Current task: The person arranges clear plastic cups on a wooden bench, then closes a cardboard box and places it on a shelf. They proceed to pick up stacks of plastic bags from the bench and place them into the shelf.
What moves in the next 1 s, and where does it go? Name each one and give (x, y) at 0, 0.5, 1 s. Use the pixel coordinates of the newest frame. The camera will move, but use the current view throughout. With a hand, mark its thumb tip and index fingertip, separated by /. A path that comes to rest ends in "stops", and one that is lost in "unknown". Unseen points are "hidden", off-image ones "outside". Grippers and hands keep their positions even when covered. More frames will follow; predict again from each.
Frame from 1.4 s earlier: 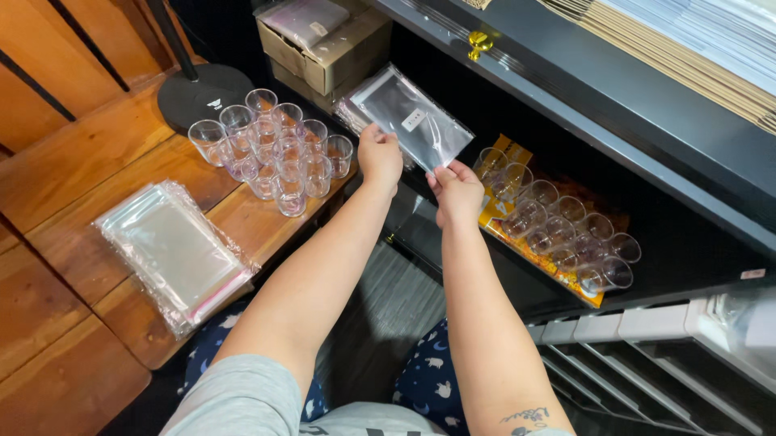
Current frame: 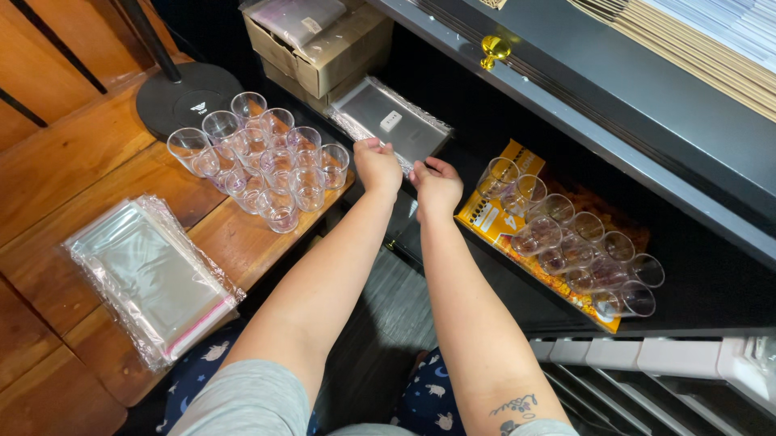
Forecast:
left hand: (390, 148)/(379, 146) (398, 158)/(384, 155) (383, 211)/(382, 204)
right hand: (417, 159)/(428, 158) (436, 172)/(433, 176) (381, 204)/(379, 203)

